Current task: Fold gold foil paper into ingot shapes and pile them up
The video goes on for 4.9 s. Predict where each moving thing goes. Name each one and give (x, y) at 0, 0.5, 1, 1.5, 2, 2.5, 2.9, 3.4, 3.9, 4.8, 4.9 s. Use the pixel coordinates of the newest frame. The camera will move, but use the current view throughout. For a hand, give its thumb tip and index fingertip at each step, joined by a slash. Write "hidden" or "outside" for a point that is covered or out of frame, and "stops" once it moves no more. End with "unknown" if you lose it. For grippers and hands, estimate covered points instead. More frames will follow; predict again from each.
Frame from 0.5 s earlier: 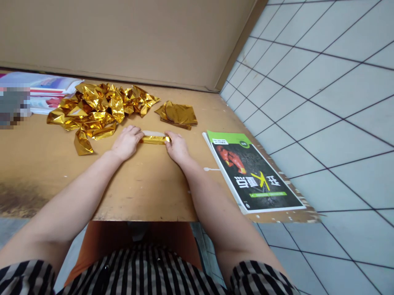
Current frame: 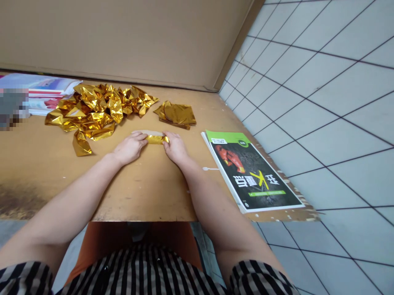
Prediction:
left hand: (144, 143)/(149, 144) (150, 151)/(152, 143) (148, 153)/(153, 141) (146, 151)/(146, 142) (144, 149)/(143, 140) (144, 146)/(140, 145) (150, 149)/(151, 142) (149, 149)/(151, 143) (145, 146)/(147, 143) (142, 144)/(145, 142) (142, 144)/(146, 141)
right hand: (164, 142)/(159, 133) (155, 141)/(153, 132) (139, 152)/(146, 137) (144, 150)/(151, 139) (149, 147)/(153, 137) (152, 146)/(158, 136) (150, 146)/(155, 135) (158, 145)/(159, 135) (163, 143)/(160, 138) (145, 145)/(145, 135) (141, 145)/(142, 136)

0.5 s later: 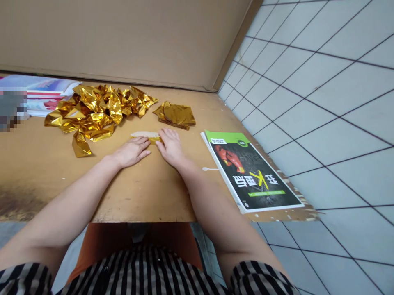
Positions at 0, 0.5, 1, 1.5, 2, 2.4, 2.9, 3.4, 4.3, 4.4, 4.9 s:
left hand: (150, 152)/(151, 143) (148, 154)/(152, 142) (146, 152)/(145, 143) (144, 150)/(142, 140) (144, 146)/(140, 146) (150, 150)/(151, 143) (149, 150)/(150, 143) (144, 147)/(146, 144) (141, 145)/(145, 142) (141, 145)/(146, 141) (139, 143)/(141, 139)
right hand: (155, 141)/(153, 132) (139, 152)/(145, 138) (143, 150)/(150, 139) (149, 148)/(153, 137) (152, 147)/(158, 136) (150, 147)/(154, 136) (157, 146)/(159, 136) (163, 144)/(160, 138) (144, 146)/(144, 136) (141, 145)/(142, 137) (145, 145)/(144, 137)

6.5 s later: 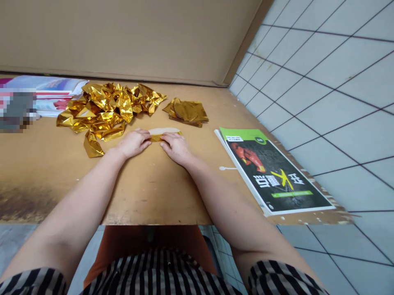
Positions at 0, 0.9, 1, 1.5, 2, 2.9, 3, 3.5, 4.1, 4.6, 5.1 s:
right hand: (160, 142)/(155, 139) (159, 142)/(155, 139) (159, 142)/(155, 139) (155, 145)/(151, 144) (156, 143)/(152, 143) (153, 146)/(147, 144) (152, 146)/(148, 144) (154, 146)/(150, 145) (156, 147)/(149, 141) (154, 149)/(146, 143) (154, 150)/(147, 144)

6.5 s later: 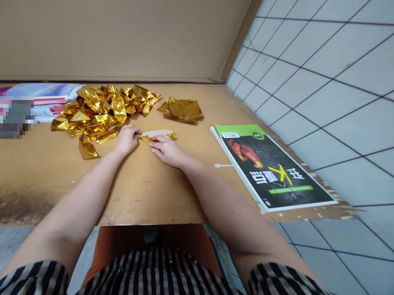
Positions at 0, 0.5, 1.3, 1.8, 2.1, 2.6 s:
left hand: (136, 135)/(142, 136) (135, 132)/(142, 133) (149, 142)/(149, 142) (148, 142)/(149, 141) (145, 140)/(147, 141) (146, 141)/(146, 144)
right hand: (150, 149)/(143, 146) (150, 148)/(144, 146) (155, 146)/(148, 147) (166, 140)/(163, 144) (163, 146)/(162, 149) (170, 146)/(164, 145)

